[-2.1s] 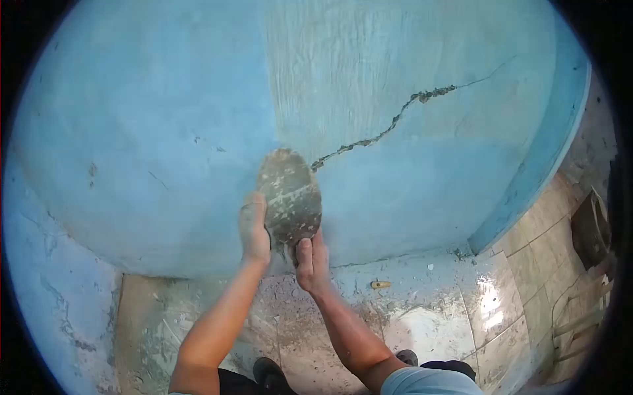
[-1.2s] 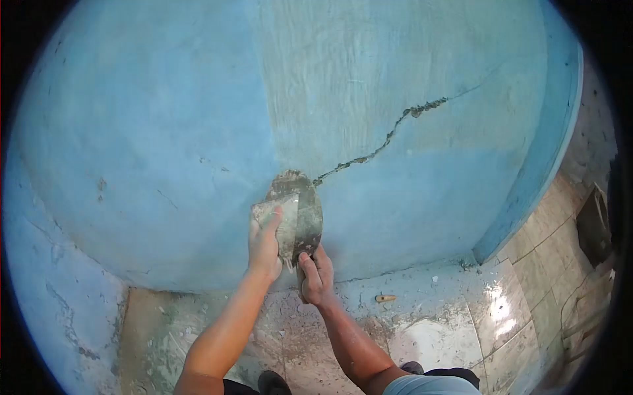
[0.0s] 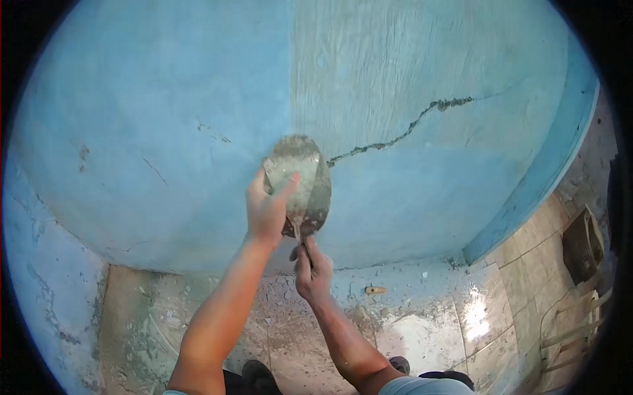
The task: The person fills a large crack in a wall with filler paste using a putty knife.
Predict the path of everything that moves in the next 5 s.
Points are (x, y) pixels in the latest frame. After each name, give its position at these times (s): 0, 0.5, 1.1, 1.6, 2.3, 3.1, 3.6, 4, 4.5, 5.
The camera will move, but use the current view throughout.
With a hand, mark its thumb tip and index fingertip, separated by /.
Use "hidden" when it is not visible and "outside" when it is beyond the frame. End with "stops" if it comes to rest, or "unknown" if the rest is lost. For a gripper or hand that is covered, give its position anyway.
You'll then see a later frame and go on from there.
large rounded masonry trowel: (314, 205) (309, 210) (307, 221) (306, 201) (305, 228) (304, 228) (303, 192) (301, 210) (303, 194) (305, 207)
small triangular putty knife blade: (296, 181) (290, 185) (289, 201) (287, 171) (290, 205) (288, 203) (282, 161) (281, 180) (282, 162) (285, 174)
left hand: (294, 176)/(290, 167) (289, 181)/(286, 173) (288, 196)/(282, 188) (286, 168)/(282, 164) (288, 200)/(281, 193) (286, 196)/(278, 191) (284, 157)/(279, 152) (279, 168)/(272, 161) (282, 153)/(274, 150) (285, 171)/(276, 164)
right hand: (303, 249)/(300, 237) (298, 251)/(299, 239) (296, 256)/(292, 252) (293, 242)/(290, 241) (291, 260)/(289, 252) (288, 257)/(288, 252) (295, 256)/(292, 229) (295, 256)/(297, 235) (295, 242)/(296, 220) (298, 252)/(300, 234)

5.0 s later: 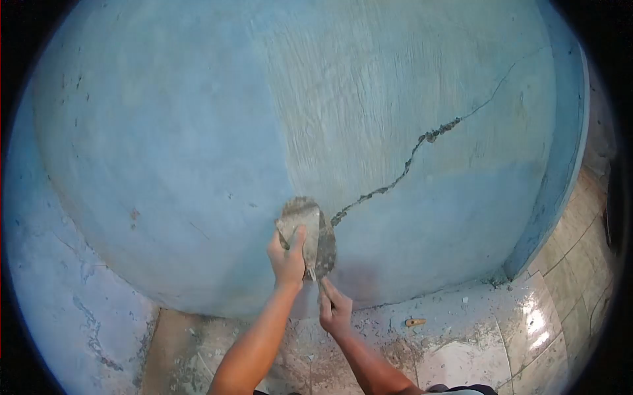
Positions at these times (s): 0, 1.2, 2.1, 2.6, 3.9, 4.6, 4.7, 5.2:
large rounded masonry trowel: (324, 253) (303, 187) (319, 238) (309, 189) (287, 158) (294, 198) (275, 131) (320, 250)
small triangular putty knife blade: (303, 228) (277, 157) (298, 215) (281, 158) (262, 125) (269, 165) (248, 98) (296, 228)
left hand: (301, 225)/(295, 220) (274, 151)/(274, 149) (297, 211)/(290, 205) (278, 150)/(275, 153) (262, 116)/(260, 119) (267, 159)/(261, 158) (243, 87)/(245, 94) (295, 221)/(290, 215)
right hand: (323, 291)/(323, 276) (303, 245)/(304, 218) (316, 287)/(318, 267) (309, 239)/(310, 215) (287, 212)/(291, 185) (293, 244)/(295, 219) (273, 183)/(274, 154) (312, 286)/(314, 266)

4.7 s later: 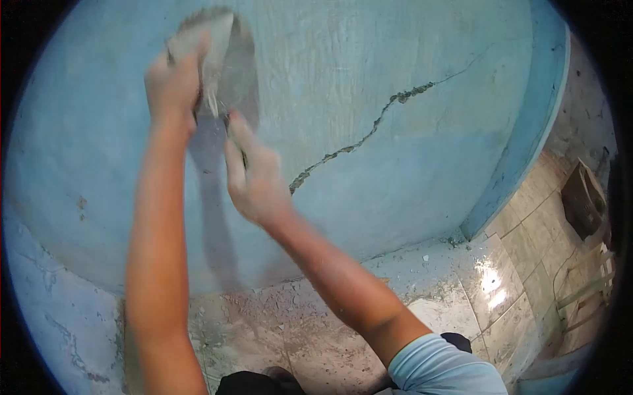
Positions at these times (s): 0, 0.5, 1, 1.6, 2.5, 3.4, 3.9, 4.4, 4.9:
large rounded masonry trowel: (237, 84) (284, 215) (243, 56) (248, 50) (234, 15) (237, 36) (244, 67) (281, 198) (240, 39)
small triangular putty knife blade: (207, 47) (258, 193) (216, 24) (220, 15) (213, 8) (208, 11) (214, 37) (255, 170) (213, 14)
left hand: (204, 34)/(203, 44) (257, 185)/(249, 179) (213, 13)/(214, 23) (219, 0)/(215, 12) outside/(201, 10) (204, 3)/(204, 13) (211, 28)/(209, 36) (253, 163)/(247, 161) (211, 5)/(210, 16)
right hand: (234, 143)/(235, 109) (278, 255)/(277, 234) (239, 119)/(234, 103) (250, 103)/(248, 89) (234, 83)/(235, 69) (236, 103)/(237, 82) (248, 135)/(247, 113) (280, 241)/(279, 222) (236, 109)/(235, 88)

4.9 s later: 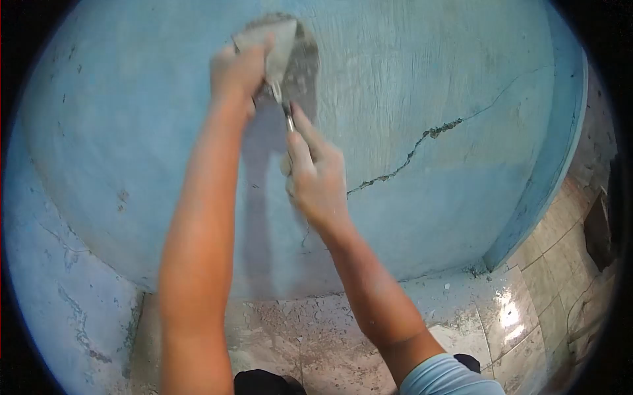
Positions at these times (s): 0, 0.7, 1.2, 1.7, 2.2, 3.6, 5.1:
large rounded masonry trowel: (298, 75) (321, 58) (320, 119) (334, 191) (309, 48) (345, 36) (310, 145)
small triangular putty knife blade: (272, 46) (296, 27) (293, 84) (312, 159) (286, 20) (320, 20) (285, 110)
left hand: (271, 39)/(268, 47) (295, 20)/(292, 30) (293, 78)/(289, 82) (311, 152)/(304, 148) (283, 11)/(278, 25) (318, 0)/(309, 16) (287, 100)/(281, 105)
right hand: (294, 138)/(292, 117) (315, 117)/(314, 94) (321, 173)/(320, 148) (326, 254)/(333, 225) (301, 144)/(315, 88) (336, 126)/(352, 71) (317, 204)/(322, 177)

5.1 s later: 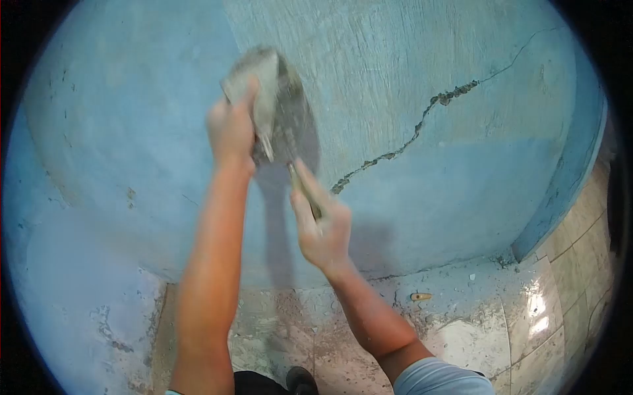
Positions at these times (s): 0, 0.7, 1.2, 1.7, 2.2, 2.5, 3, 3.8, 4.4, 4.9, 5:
large rounded masonry trowel: (287, 123) (305, 236) (317, 220) (278, 123) (258, 65) (293, 93) (336, 166) outside outside outside outside
small triangular putty knife blade: (257, 90) (290, 205) (292, 192) (248, 87) (228, 36) (263, 54) (283, 146) outside (306, 4) outside outside
left hand: (254, 78)/(255, 85) (288, 202)/(288, 202) (287, 188)/(288, 187) (241, 80)/(245, 88) (220, 27)/(226, 38) (258, 45)/(262, 56) (282, 131)/(293, 148) outside outside/(307, 23) outside outside
right hand: (299, 190)/(303, 158) (299, 282)/(303, 267) (319, 261)/(317, 244) (285, 195)/(283, 154) (258, 141)/(260, 97) (296, 163)/(300, 131) (313, 191)/(364, 157) outside outside outside outside

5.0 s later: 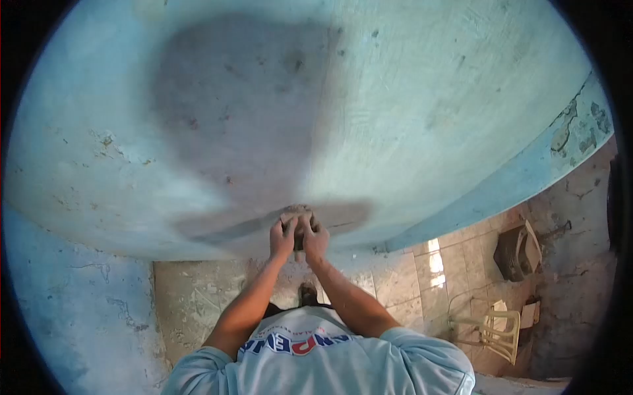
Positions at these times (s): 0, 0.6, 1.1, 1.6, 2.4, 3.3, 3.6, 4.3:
large rounded masonry trowel: (299, 231) (302, 236) (301, 237) (301, 232) (306, 248) (304, 223) (330, 228) (339, 218)
small triangular putty knife blade: (290, 218) (293, 224) (293, 221) (291, 218) (228, 244) (85, 71) hidden hidden
left hand: (296, 219)/(295, 218) (297, 225)/(294, 224) (296, 222)/(293, 221) (294, 219)/(293, 219) (218, 234)/(224, 234) (110, 88)/(109, 61) (103, 56)/(118, 23) (107, 68)/(118, 29)
right hand: (303, 220)/(305, 228) (305, 223)/(306, 230) (305, 222)/(306, 229) (303, 219)/(305, 228) (313, 285)/(320, 259) (306, 233)/(315, 229) (331, 240)/(336, 224) (352, 246)/(351, 232)

